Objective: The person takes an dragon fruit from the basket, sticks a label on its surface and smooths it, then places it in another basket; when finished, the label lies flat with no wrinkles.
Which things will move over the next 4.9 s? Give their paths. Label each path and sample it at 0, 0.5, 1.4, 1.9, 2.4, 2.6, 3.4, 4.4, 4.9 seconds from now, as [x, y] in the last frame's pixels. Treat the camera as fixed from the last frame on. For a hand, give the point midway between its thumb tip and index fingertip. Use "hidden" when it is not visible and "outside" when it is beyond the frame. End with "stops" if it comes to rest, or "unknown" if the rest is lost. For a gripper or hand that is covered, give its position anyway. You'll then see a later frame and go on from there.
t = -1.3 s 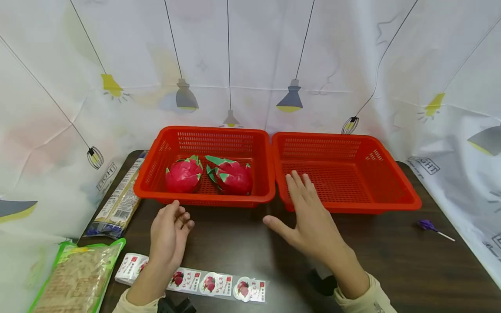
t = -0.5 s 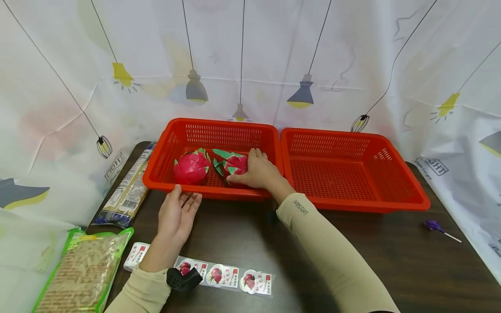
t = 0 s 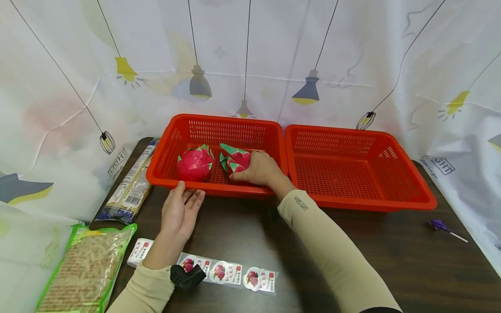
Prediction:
dragon fruit with long green leaves: [240, 163] [267, 161] [310, 243] [306, 240] [309, 241] [313, 241] stops
strip of fruit labels: [197, 265] [197, 265] [197, 265] [197, 265] [182, 265] [182, 264] [185, 258] [196, 282] [196, 277]
left hand: [195, 180] [195, 180] [197, 181] [204, 188] [241, 274] [240, 272] [249, 269] [243, 269] [241, 264]
right hand: [248, 169] [276, 166] [317, 244] [315, 236] [312, 235] [286, 264] [259, 265] [255, 273] [261, 272]

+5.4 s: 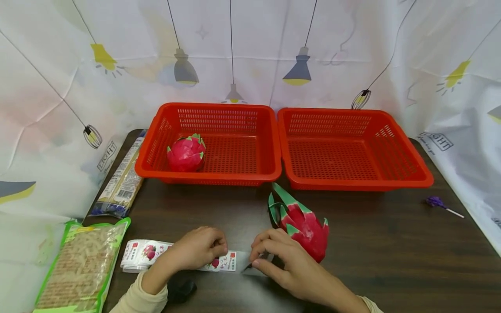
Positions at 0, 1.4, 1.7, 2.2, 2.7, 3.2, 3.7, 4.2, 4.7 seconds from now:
dragon fruit with long green leaves: [303, 229] [311, 244] [311, 243] [311, 242] [303, 233] [302, 227] [300, 230] [341, 266] [370, 147]
white dragon fruit sticker: [251, 264] [319, 232] [315, 226] [312, 226] [310, 226] [305, 228] [302, 229] [339, 269] [379, 142]
left hand: [234, 250] [325, 219] [320, 212] [318, 207] [314, 215] [310, 223] [310, 227] [347, 246] [381, 146]
right hand: [261, 260] [334, 238] [330, 234] [331, 231] [329, 234] [367, 213] [435, 177] stops

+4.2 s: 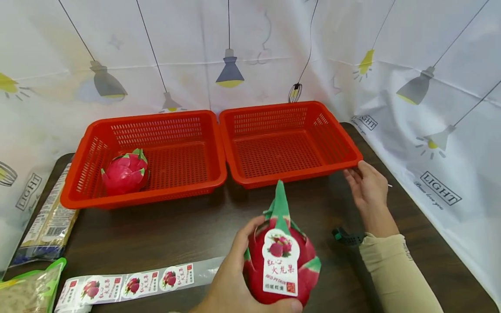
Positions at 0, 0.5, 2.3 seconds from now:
dragon fruit with long green leaves: [280, 259] [306, 139] [303, 150]
white dragon fruit sticker: [280, 263] [312, 133] [315, 145]
left hand: [286, 238] [315, 136] [125, 204]
right hand: [362, 158] [364, 159] [335, 159]

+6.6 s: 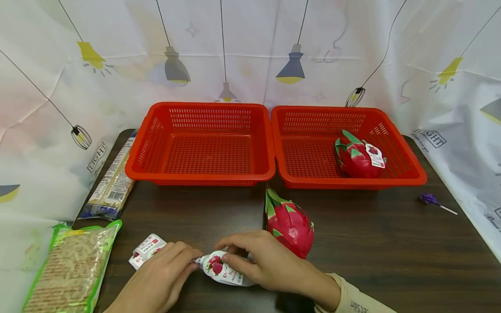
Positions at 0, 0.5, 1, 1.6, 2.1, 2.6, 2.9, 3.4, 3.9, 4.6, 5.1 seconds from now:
dragon fruit with short green leaves: [290, 227] [290, 227] [290, 227] [290, 227] [290, 227] [290, 227] [290, 227] [293, 231] [293, 237] [292, 237] [292, 231]
strip of fruit labels: [197, 261] [193, 268] [192, 275] [191, 276] [195, 267] [208, 260] stops
white dragon fruit sticker: [223, 269] [223, 274] [222, 282] [218, 280] [230, 279] [252, 268] [263, 264] [296, 239] [300, 224] [296, 224] [293, 225]
left hand: [212, 258] [215, 263] [217, 257] [212, 259] [208, 253] [242, 249] [270, 253] [301, 227] [305, 212] [296, 200] [300, 218]
right hand: [228, 252] [230, 261] [228, 268] [229, 269] [239, 267] [266, 255] [279, 253] [312, 246] [317, 230] [315, 228] [315, 220]

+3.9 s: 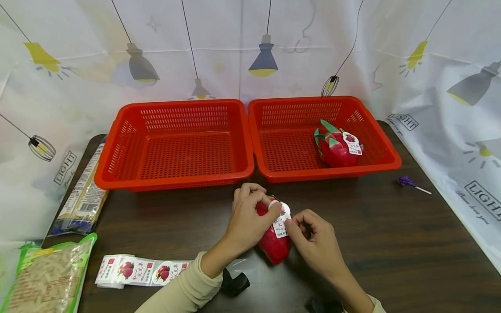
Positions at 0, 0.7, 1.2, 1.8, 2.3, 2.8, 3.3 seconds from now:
dragon fruit with short green leaves: [274, 233] [274, 233] [273, 227] [268, 226] [270, 242] [295, 146] [303, 147]
white dragon fruit sticker: [280, 219] [277, 220] [275, 220] [265, 223] [264, 240] [291, 134] [305, 136]
left hand: [285, 207] [276, 196] [281, 214] [277, 219] [280, 234] [305, 139] [311, 138]
right hand: [297, 224] [296, 222] [295, 214] [395, 169] [404, 156] stops

